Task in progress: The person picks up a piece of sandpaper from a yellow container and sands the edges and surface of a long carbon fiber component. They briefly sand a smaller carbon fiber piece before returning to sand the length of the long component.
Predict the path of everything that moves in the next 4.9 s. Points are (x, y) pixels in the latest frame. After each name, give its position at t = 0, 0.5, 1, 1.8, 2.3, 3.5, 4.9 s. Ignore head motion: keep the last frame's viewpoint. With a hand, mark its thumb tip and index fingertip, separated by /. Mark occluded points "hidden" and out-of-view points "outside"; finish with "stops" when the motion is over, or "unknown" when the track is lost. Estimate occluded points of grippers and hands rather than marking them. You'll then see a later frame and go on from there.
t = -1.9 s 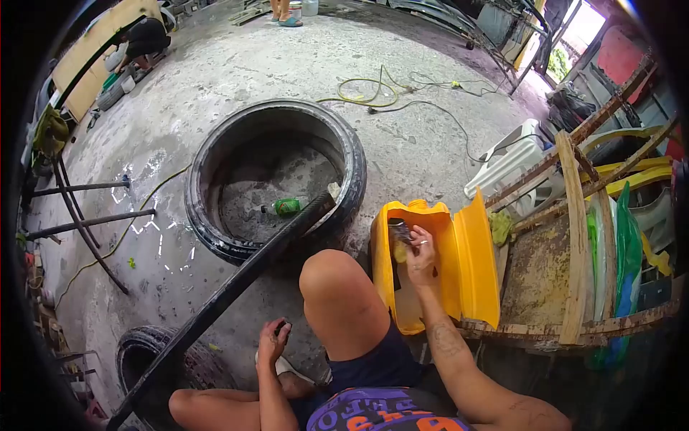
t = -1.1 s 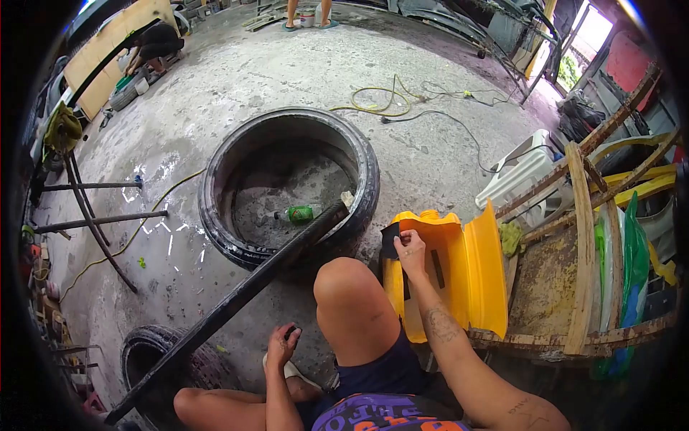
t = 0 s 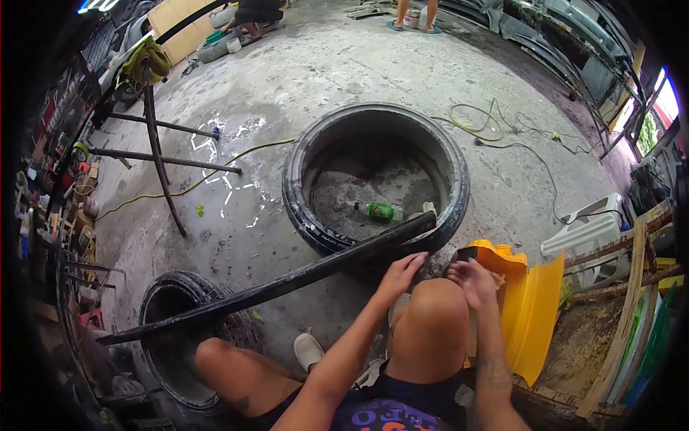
long black carbon fiber strip: (269, 291) (270, 291) (288, 287) (292, 285) (297, 288) (302, 284) (310, 281)
gray sanding block: (420, 262) (333, 258) (370, 244) (311, 263) (351, 256) (401, 222) (419, 233)
folded black sandpaper sheet: (420, 262) (329, 258) (370, 244) (308, 264) (349, 257) (399, 222) (418, 235)
left hand: (421, 258)/(426, 256) (337, 266)/(332, 246) (369, 253)/(374, 234) (319, 268)/(314, 256) (353, 265)/(354, 247) (408, 231)/(407, 217) (416, 240)/(425, 226)
right hand: (472, 257)/(460, 265) (434, 210)/(429, 212) (433, 215)/(432, 216) (434, 213)/(430, 217) (447, 220)/(440, 222) (449, 217)/(438, 219) (444, 221)/(433, 226)

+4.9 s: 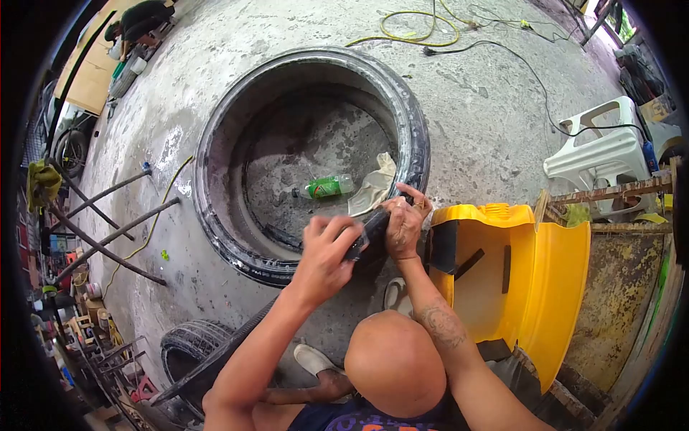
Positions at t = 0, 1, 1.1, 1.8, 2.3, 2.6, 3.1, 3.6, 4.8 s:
long black carbon fiber strip: (269, 312) (274, 308) (279, 305) (299, 295) (299, 295) (295, 298) (299, 295) (299, 296) (285, 299)
gray sanding block: (356, 245) (354, 201) (353, 229) (389, 214) (383, 221) (360, 230) (384, 216) (391, 205) (383, 217)
folded black sandpaper sheet: (354, 248) (351, 203) (349, 231) (389, 215) (383, 224) (359, 232) (384, 219) (391, 206) (382, 218)
left hand: (355, 253)/(361, 233) (365, 205)/(351, 186) (364, 234)/(352, 213) (390, 215)/(378, 210) (383, 222)/(373, 215) (371, 216)/(357, 213) (388, 215)/(375, 208) (394, 203)/(382, 198) (376, 224)/(385, 201)

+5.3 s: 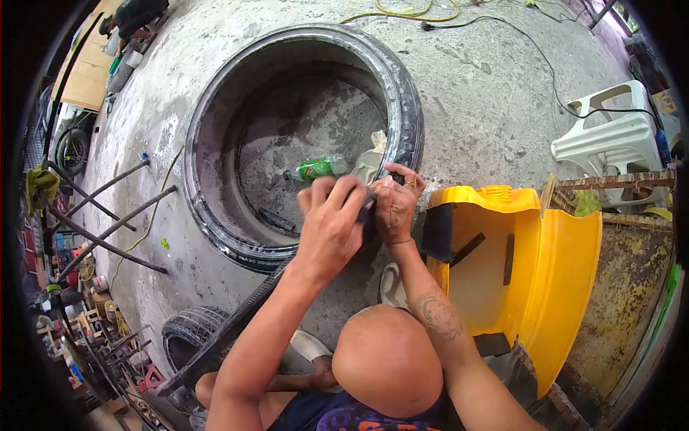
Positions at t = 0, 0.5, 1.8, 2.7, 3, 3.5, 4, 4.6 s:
long black carbon fiber strip: (269, 286) (256, 299) (278, 277) (259, 284) (261, 280) (255, 295) (284, 278) (284, 278)
gray sanding block: (366, 201) (323, 190) (363, 192) (352, 200) (355, 200) (331, 180) (279, 332) (334, 305)
folded black sandpaper sheet: (364, 206) (319, 193) (364, 193) (346, 203) (350, 204) (327, 182) (278, 336) (334, 304)
left hand: (354, 218)/(366, 188) (334, 195)/(326, 174) (369, 194)/(355, 184) (355, 204)/(354, 185) (354, 206)/(356, 189) (343, 179)/(339, 173) (274, 322)/(282, 311) (317, 290)/(334, 282)
right hand: (383, 182)/(371, 192) (384, 181)/(372, 192) (380, 182)/(374, 192) (382, 183)/(375, 196) (380, 184)/(375, 197) (385, 181)/(378, 198) (413, 199)/(402, 194) (472, 268)/(468, 272)

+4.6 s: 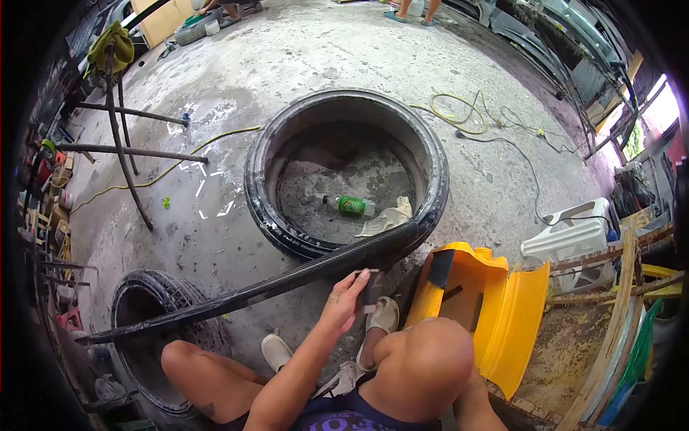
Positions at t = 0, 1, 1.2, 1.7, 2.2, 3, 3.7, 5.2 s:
gray sanding block: (369, 290) (265, 264) (247, 268) (247, 250) (252, 253) (228, 245) (224, 247) (240, 292)
folded black sandpaper sheet: (370, 289) (276, 259) (276, 244) (267, 245) (273, 254) (263, 266) (253, 234) (233, 290)
left hand: (364, 272)/(374, 273) (247, 226)/(279, 239) (225, 234)/(255, 252) (258, 248)/(256, 228) (265, 262)/(265, 236) (233, 250)/(239, 227) (215, 234)/(235, 227) (255, 301)/(262, 269)
right hand: (442, 320)/(439, 322) (280, 248)/(288, 239) (281, 233)/(289, 233) (277, 222)/(286, 220) (282, 229)/(287, 227) (278, 252)/(285, 242) (278, 234)/(284, 233) (290, 280)/(291, 193)

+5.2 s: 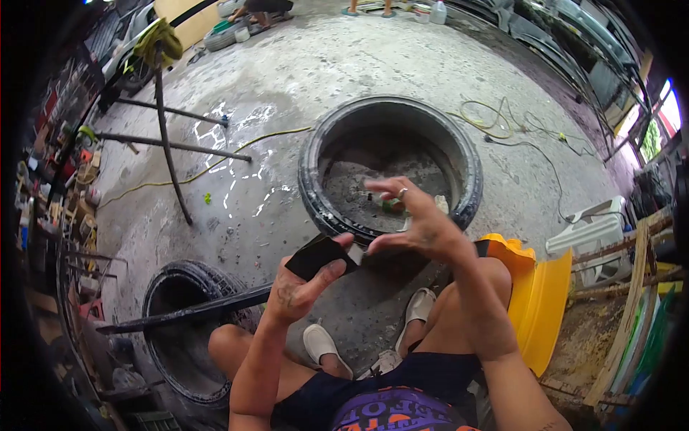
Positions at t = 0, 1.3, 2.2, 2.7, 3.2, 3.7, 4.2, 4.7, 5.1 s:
long black carbon fiber strip: (258, 295) (302, 276) (340, 266) (352, 261) (361, 260) (366, 255) (367, 255) (374, 251) (380, 251)
gray sanding block: (325, 259) (431, 222) (448, 219) (450, 222) (448, 225) (453, 221) (439, 205) (435, 219) (442, 228)
folded black sandpaper sheet: (319, 258) (428, 222) (445, 219) (447, 223) (445, 225) (449, 222) (439, 204) (435, 215) (440, 227)
left hand: (341, 265)/(345, 239) (429, 226)/(438, 213) (451, 225)/(451, 215) (450, 226)/(455, 218) (451, 231)/(450, 218) (453, 226)/(457, 219) (448, 207)/(443, 206) (439, 200)/(437, 208) (441, 211)/(441, 217)
right hand: (373, 246)/(375, 174) (459, 213)/(450, 216) (464, 217)/(449, 224) (464, 217)/(449, 226) (465, 220)/(451, 229) (464, 217)/(451, 227) (463, 217)/(451, 224) (465, 213)/(461, 211) (454, 239)/(457, 230)

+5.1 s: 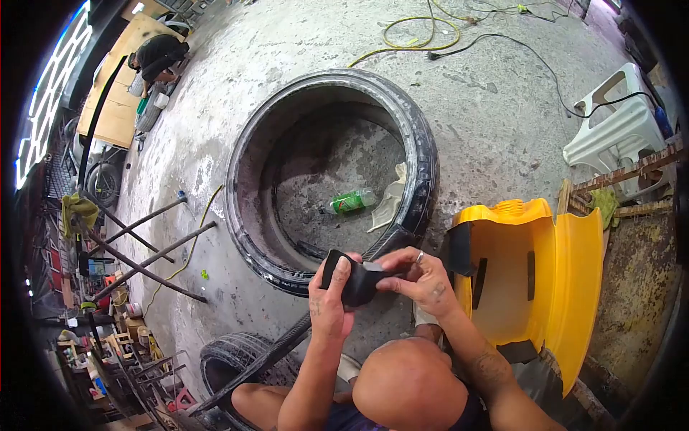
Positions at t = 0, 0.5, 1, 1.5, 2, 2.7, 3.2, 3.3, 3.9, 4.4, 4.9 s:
long black carbon fiber strip: (298, 332) (298, 332) (298, 332) (298, 332) (298, 332) (298, 332) (298, 332) (298, 332) (297, 318) (311, 302) (309, 305)
gray sanding block: (355, 280) (363, 296) (365, 290) (361, 290) (363, 291) (367, 319) (367, 291) (366, 291) (371, 237) (391, 225) (392, 218)
folded black sandpaper sheet: (352, 280) (360, 297) (351, 294) (360, 285) (359, 286) (367, 318) (358, 294) (356, 293) (367, 240) (385, 232) (388, 221)
left hand: (343, 258)/(352, 260) (352, 277)/(365, 270) (355, 292)/(359, 273) (340, 290)/(358, 276) (340, 279)/(355, 269) (347, 299)/(381, 294) (367, 303)/(363, 277) (372, 304)/(366, 278) (373, 246)/(372, 226) (391, 234)/(392, 219) (396, 224)/(393, 210)
right hand: (383, 283)/(384, 266) (382, 294)/(385, 275) (383, 290)/(376, 270) (378, 287)/(377, 262) (376, 287)/(376, 264) (388, 322)/(384, 300) (374, 304)/(371, 277) (377, 298)/(372, 275) (410, 214)/(402, 227) (412, 217)/(403, 233) (413, 219)/(403, 235)

